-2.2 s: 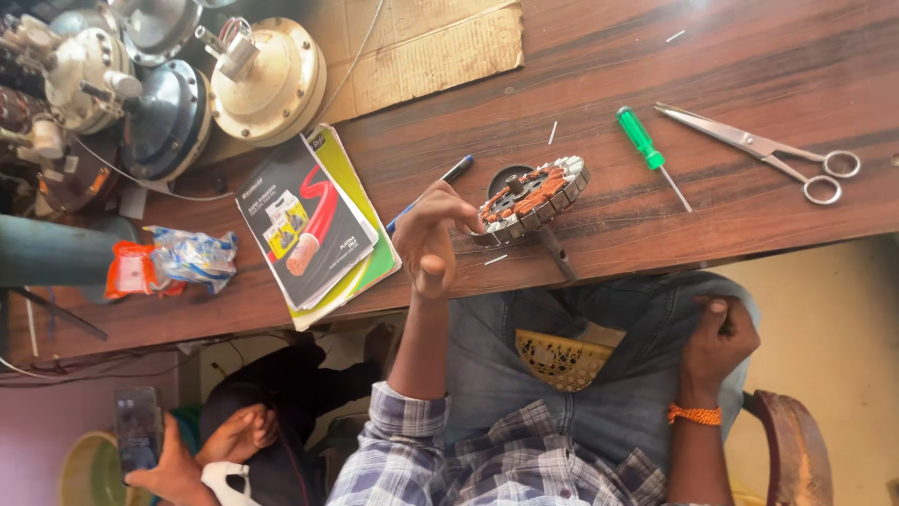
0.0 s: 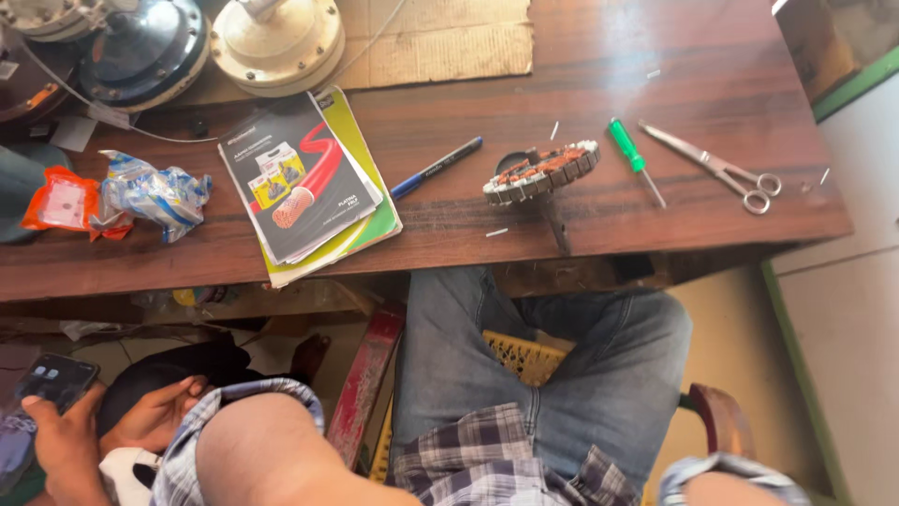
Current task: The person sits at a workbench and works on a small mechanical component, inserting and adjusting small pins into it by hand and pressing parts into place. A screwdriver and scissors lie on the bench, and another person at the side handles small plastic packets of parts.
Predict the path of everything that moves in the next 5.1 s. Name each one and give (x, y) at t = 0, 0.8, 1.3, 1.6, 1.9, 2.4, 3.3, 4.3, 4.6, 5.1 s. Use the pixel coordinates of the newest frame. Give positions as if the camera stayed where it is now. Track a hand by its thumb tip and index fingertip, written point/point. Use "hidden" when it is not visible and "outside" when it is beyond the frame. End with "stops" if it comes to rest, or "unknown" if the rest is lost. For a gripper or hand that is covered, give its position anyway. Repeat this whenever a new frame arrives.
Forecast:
copper-wound fan stator with shaft: (542, 176) (539, 170) (510, 175) (510, 175) (510, 175) (535, 174) (548, 186) (544, 182) (522, 183) (533, 181)
left hand: (54, 350)/(7, 350) (518, 210)/(511, 147) (418, 179)/(415, 161) (396, 189)/(398, 182) (418, 184)/(417, 174) (527, 201)/(533, 127) (549, 212)/(551, 168) (568, 164)/(558, 65) (546, 169)/(562, 60) (528, 177)/(546, 73)
right hand: (805, 448)/(790, 426) (657, 307)/(652, 294) (654, 295)/(651, 283) (693, 309)/(690, 299) (684, 319)/(682, 308) (576, 232)/(573, 217) (597, 211)/(600, 218) (561, 140)/(580, 138) (552, 171)/(566, 171) (549, 201)/(557, 202)

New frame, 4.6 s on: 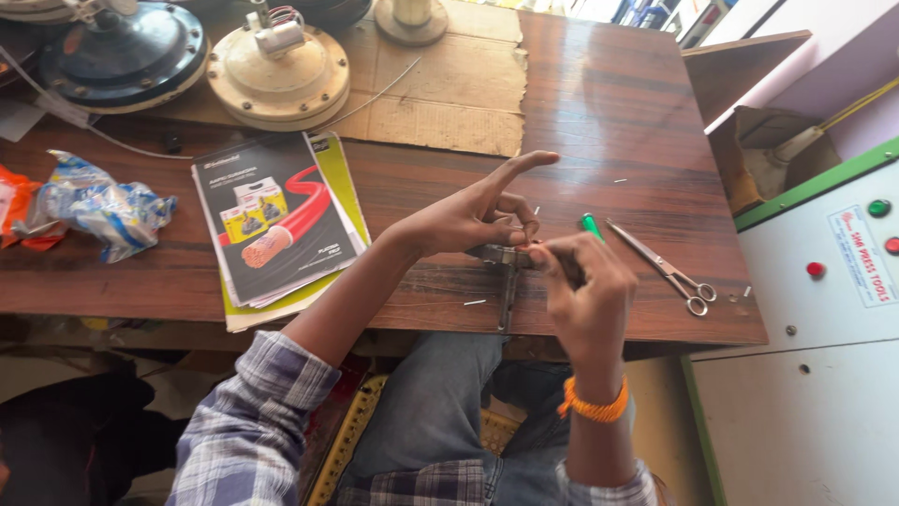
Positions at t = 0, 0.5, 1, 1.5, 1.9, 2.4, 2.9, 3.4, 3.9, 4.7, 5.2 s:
copper-wound fan stator with shaft: (506, 254) (516, 254) (526, 259) (533, 263) (525, 260) (502, 255) (522, 258) (529, 263) (530, 262) (525, 265) (527, 254)
left hand: (528, 245)/(551, 151) (508, 248)/(536, 159) (520, 291)/(536, 236) (524, 288)/(535, 249) (532, 275)/(522, 217) (517, 243)/(530, 151) (515, 284)/(536, 231) (526, 283)/(536, 247) (533, 256)/(525, 183) (526, 292)/(544, 241) (536, 275)/(540, 235)
right hand: (535, 248)/(547, 250) (526, 274)/(532, 275) (527, 313)/(529, 312) (576, 266)/(585, 265) (540, 225)/(551, 221) (525, 252)/(538, 255) (523, 306)/(522, 307) (562, 255)/(567, 250) (545, 226)/(552, 223) (532, 308)/(529, 307) (557, 246)/(562, 245)

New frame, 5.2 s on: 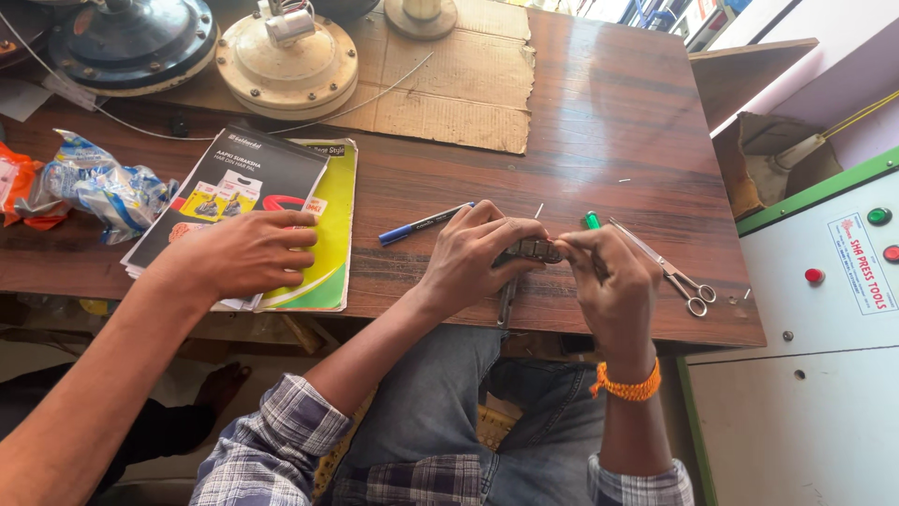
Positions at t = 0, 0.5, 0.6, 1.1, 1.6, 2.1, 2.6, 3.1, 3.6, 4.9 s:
copper-wound fan stator with shaft: (531, 249) (536, 247) (531, 243) (506, 241) (526, 245) (536, 248) stops
left hand: (539, 271)/(544, 231) (551, 270)/(549, 224) (552, 262)/(532, 183) (518, 229)/(533, 135) (519, 272)/(543, 211) (530, 270)/(538, 229) (540, 276)/(539, 229) (536, 266)/(535, 228) (540, 228)/(542, 181) (540, 266)/(555, 231)
right hand: (561, 242)/(567, 241) (552, 195)/(560, 194) (545, 196)/(559, 195) (529, 238)/(538, 236) (535, 279)/(537, 285) (581, 225)/(592, 223) (550, 317)/(546, 310) (585, 238)/(587, 235) (556, 207)/(568, 203) (581, 259)/(584, 264)

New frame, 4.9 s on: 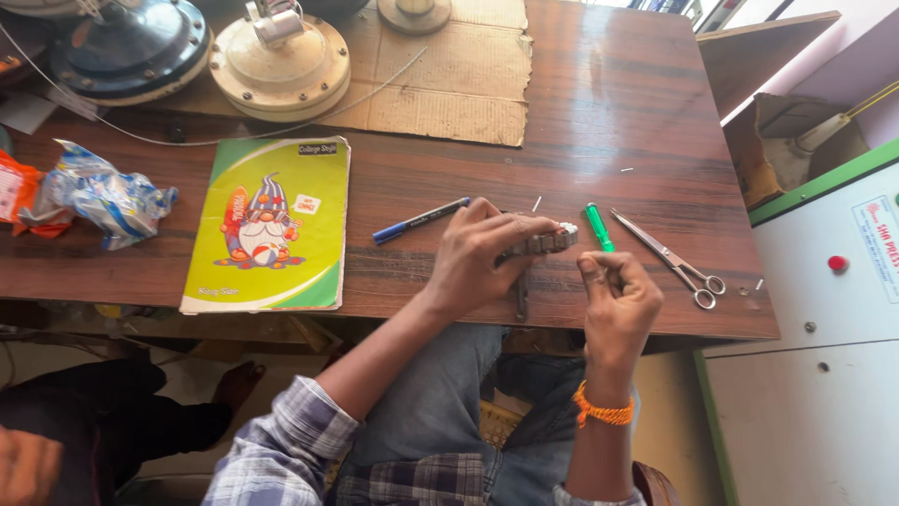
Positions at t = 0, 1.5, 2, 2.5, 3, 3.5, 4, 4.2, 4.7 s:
copper-wound fan stator with shaft: (538, 240) (534, 240) (511, 236) (530, 235) (535, 235) (538, 236) (530, 232) stops
left hand: (540, 261)/(553, 225) (535, 194)/(535, 151) (531, 225)/(544, 126) (529, 266)/(541, 215) (532, 257)/(538, 217) (546, 256)/(542, 214) (551, 208)/(532, 125) (542, 218)/(544, 122) (514, 214)/(544, 177)
right hand: (582, 253)/(585, 258) (550, 200)/(566, 197) (530, 232)/(540, 230) (540, 273)/(542, 278) (590, 221)/(597, 218) (565, 198)/(574, 196) (550, 185)/(555, 179) (552, 193)/(557, 189) (529, 268)/(532, 271)

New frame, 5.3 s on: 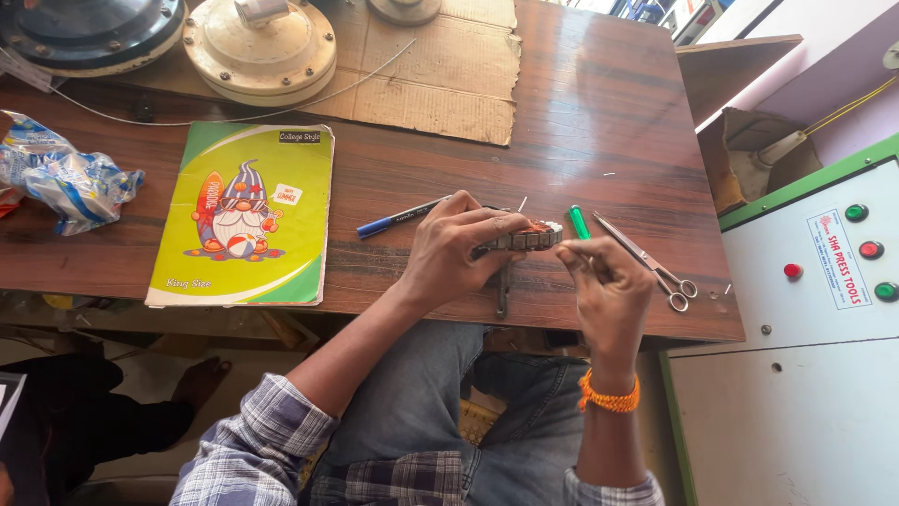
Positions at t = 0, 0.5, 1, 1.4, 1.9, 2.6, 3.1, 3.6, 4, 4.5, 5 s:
left hand: (524, 260)/(530, 220) (520, 267)/(528, 222) (537, 215)/(535, 135) (503, 222)/(521, 135) (499, 222)/(522, 148) (528, 262)/(536, 222) (535, 266)/(537, 225) (541, 223)/(531, 140) (521, 231)/(538, 160) (537, 262)/(543, 224) (526, 260)/(531, 217)
right hand: (560, 248)/(566, 247) (535, 206)/(540, 206) (526, 186)/(544, 186) (517, 245)/(523, 249) (515, 263)/(518, 269) (572, 275)/(574, 276) (554, 214)/(569, 219) (543, 198)/(563, 198) (519, 260)/(523, 268) (559, 271)/(559, 267) (547, 215)/(552, 210)

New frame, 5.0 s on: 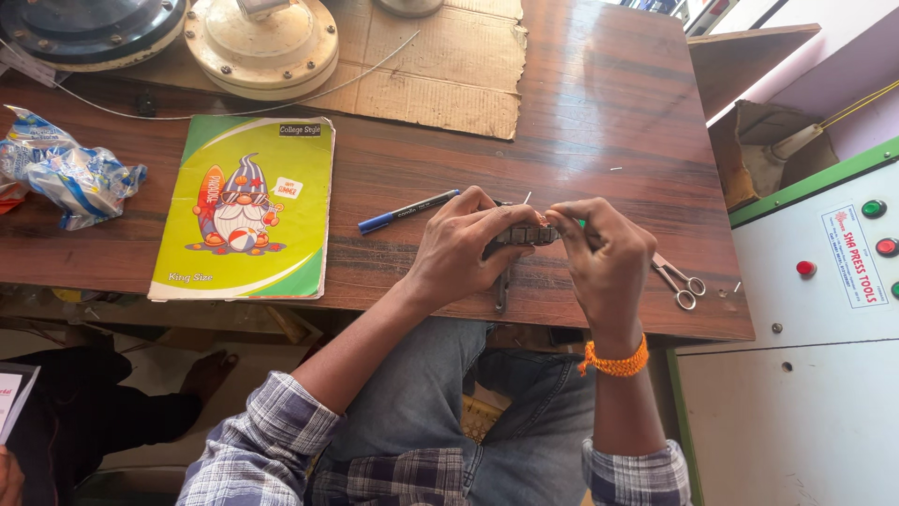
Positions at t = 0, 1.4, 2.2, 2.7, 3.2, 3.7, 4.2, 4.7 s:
left hand: (530, 256)/(535, 212) (508, 214)/(525, 188) (532, 256)/(535, 211) (535, 214)/(525, 154) (510, 224)/(529, 166) (540, 263)/(552, 207) (530, 258)/(533, 216) (531, 216)/(514, 159)
right hand: (552, 211)/(557, 205) (516, 272)/(513, 283) (566, 209)/(574, 210) (534, 185)/(551, 183) (520, 239)/(530, 244) (541, 276)/(545, 281) (555, 225)/(561, 217) (544, 194)/(553, 191)

